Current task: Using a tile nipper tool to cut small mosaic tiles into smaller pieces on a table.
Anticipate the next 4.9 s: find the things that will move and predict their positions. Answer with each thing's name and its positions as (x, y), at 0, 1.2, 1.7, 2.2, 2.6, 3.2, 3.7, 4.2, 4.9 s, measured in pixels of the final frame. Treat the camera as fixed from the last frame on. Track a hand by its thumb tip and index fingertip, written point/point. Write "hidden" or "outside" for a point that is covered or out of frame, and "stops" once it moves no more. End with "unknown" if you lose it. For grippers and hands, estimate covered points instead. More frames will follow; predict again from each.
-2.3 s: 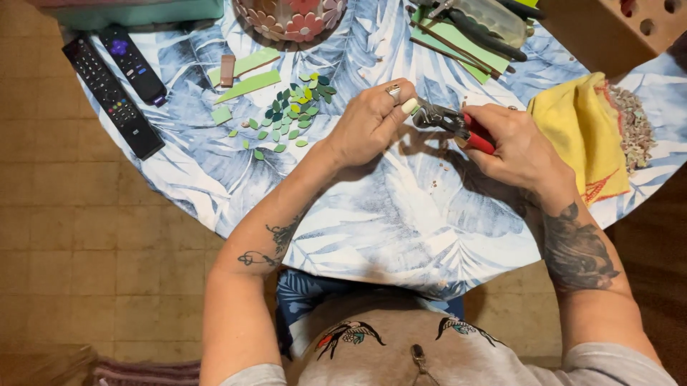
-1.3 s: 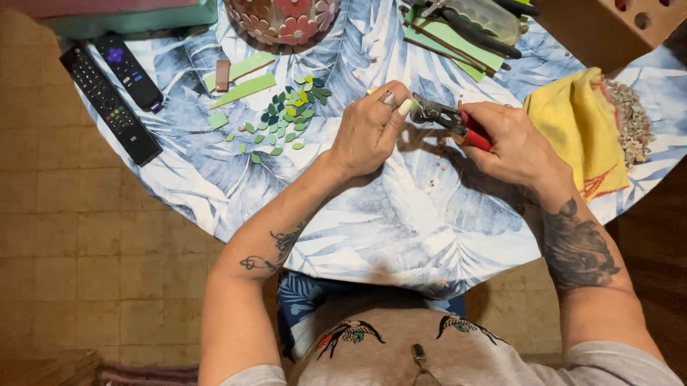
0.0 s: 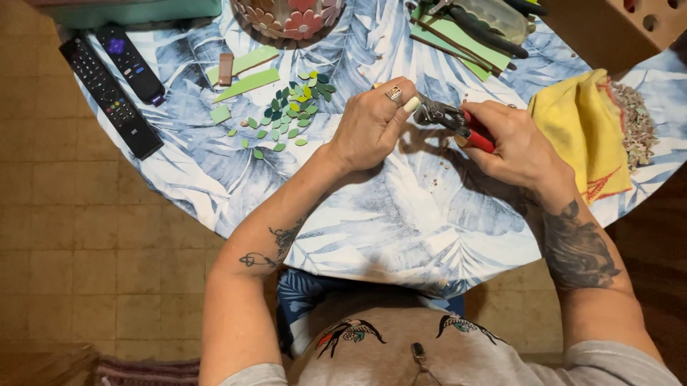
left hand: (414, 100)/(411, 112) (415, 99)/(411, 114) (413, 102)/(412, 115) (400, 117)/(399, 119) (411, 101)/(408, 113) (413, 102)/(407, 115) stops
right hand: (467, 148)/(458, 107) (469, 148)/(459, 111) (471, 147)/(459, 116) (470, 150)/(458, 112) (470, 144)/(460, 111) (470, 144)/(461, 110) (475, 145)/(476, 132) (472, 144)/(460, 105) (474, 143)/(479, 132)

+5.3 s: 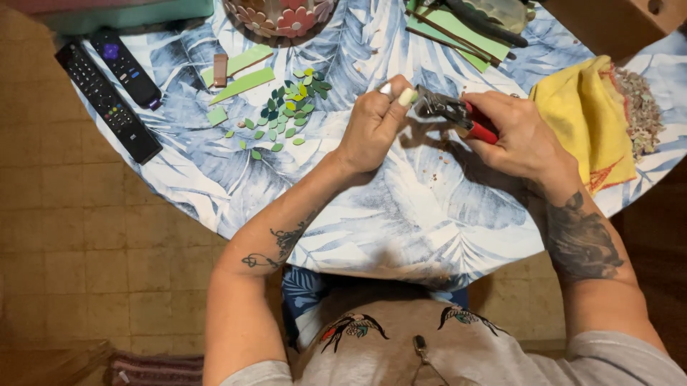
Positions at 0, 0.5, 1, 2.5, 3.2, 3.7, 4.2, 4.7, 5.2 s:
red-handled tile nippers: (457, 113) (483, 92) (457, 118) (447, 129) (455, 122) (473, 91) (468, 94) (446, 106) (444, 112)
small green tile piece: (414, 96) (419, 98) (426, 100) (417, 101) (418, 102) (425, 104) (430, 110) (404, 85) (412, 87)
left hand: (410, 95)/(396, 128) (427, 114)/(432, 124) (416, 98)/(419, 118) (408, 92)/(402, 117) (411, 96)/(408, 119) (416, 101)/(423, 121) (419, 107)/(421, 126) (392, 82)/(397, 105) (404, 79)/(401, 104)
right hand: (469, 135)/(458, 98) (481, 120)/(483, 82) (458, 148)/(462, 107) (452, 154)/(450, 124) (455, 146)/(462, 106) (441, 128)/(448, 96) (434, 123)/(442, 97) (458, 131)/(456, 98) (457, 139)/(448, 99)

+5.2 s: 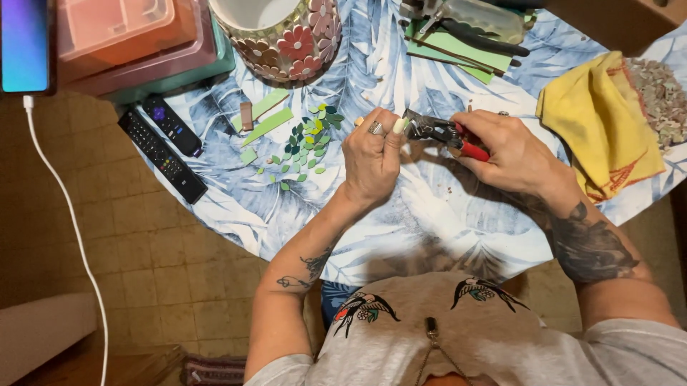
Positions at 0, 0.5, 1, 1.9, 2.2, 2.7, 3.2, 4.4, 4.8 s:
red-handled tile nippers: (447, 133) (445, 135) (449, 136) (441, 141) (441, 142) (440, 142) (445, 145) (453, 124) (465, 133)
left hand: (398, 122)/(400, 140) (395, 120)/(397, 140) (397, 122)/(399, 138) (398, 127)/(395, 148) (399, 129)/(398, 144) (398, 128)/(397, 146) (409, 131)/(399, 148) (405, 140)/(399, 161) (416, 151)/(408, 171)
right hand: (461, 156)/(449, 121) (459, 157)/(449, 127) (465, 155)/(452, 128) (459, 156)/(451, 143) (458, 160)/(445, 135) (453, 159)/(443, 131) (459, 165)/(446, 135) (446, 158)/(448, 133) (424, 166)/(435, 142)

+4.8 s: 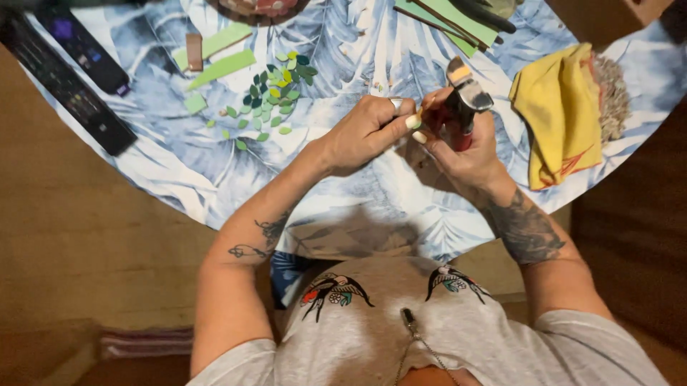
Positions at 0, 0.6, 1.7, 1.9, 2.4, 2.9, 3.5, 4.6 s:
red-handled tile nippers: (465, 103) (475, 100) (455, 90) (460, 88) (454, 82) (450, 68) (432, 88) (430, 94)
small green tile piece: hidden (419, 117) (412, 116) hidden hidden hidden hidden (386, 89)
left hand: (415, 116)/(399, 138) (402, 113)/(407, 128) (404, 107)/(402, 120) (400, 98)/(401, 112) (387, 87)/(393, 93) (363, 71)/(361, 85) (358, 70)/(364, 84) (370, 85)/(372, 93)
right hand: (415, 135)/(431, 109) (414, 124)/(440, 98) (410, 118)/(429, 91) (412, 121)/(427, 90) (416, 111)/(414, 95) (419, 106)/(416, 102) (448, 106)/(440, 87) (451, 122)/(441, 93)

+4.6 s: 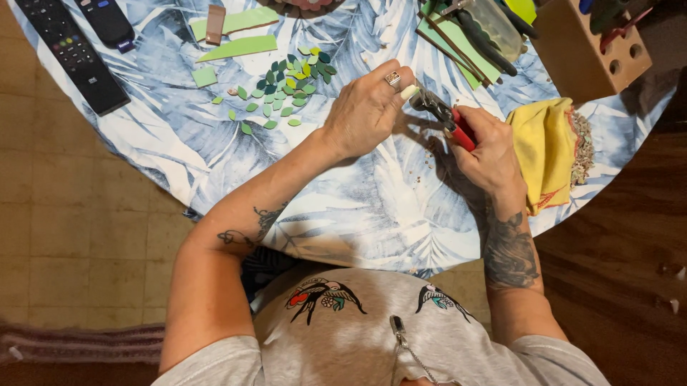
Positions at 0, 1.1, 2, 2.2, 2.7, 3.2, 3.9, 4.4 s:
left hand: (400, 92)/(399, 100) (403, 98)/(405, 99) (415, 94)/(402, 101) (410, 93)/(402, 102) (418, 95)/(398, 105) (407, 94)/(397, 102) (401, 101)/(389, 112) (397, 101)/(386, 114)
right hand: (459, 143)/(454, 114) (458, 143)/(456, 111) (464, 145)/(459, 117) (462, 144)/(459, 117) (465, 143)/(460, 121) (456, 144)/(455, 115) (463, 146)/(460, 127) (468, 143)/(463, 131)

